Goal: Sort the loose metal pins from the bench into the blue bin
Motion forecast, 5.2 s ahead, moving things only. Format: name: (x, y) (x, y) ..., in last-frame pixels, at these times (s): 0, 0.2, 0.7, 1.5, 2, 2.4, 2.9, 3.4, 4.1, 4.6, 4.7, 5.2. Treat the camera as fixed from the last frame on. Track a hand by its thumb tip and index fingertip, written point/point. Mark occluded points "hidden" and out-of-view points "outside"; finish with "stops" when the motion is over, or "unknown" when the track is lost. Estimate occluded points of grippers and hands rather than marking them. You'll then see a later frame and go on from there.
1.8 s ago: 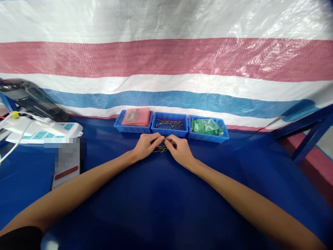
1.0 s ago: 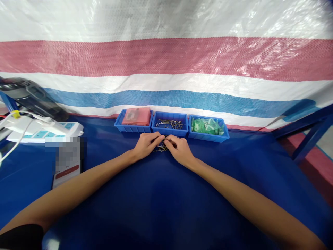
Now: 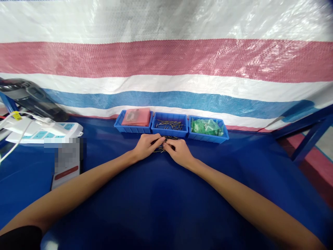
left hand: (164, 139)/(159, 146) (165, 140)/(160, 147) (165, 140)/(159, 147) (165, 140)/(159, 146) (165, 139)/(159, 145) (165, 139)/(159, 146) (165, 139)/(159, 145) (165, 139)/(159, 146) (164, 138)/(160, 145) (164, 139)/(162, 142) (164, 139)/(162, 141) (160, 135)/(163, 137)

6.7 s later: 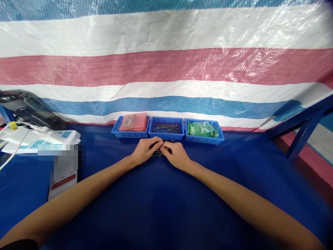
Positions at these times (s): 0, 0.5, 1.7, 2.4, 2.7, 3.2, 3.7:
left hand: (162, 143)/(163, 145) (162, 143)/(163, 146) (156, 138)/(158, 138) (162, 142)/(162, 142) (163, 143)/(164, 143) stops

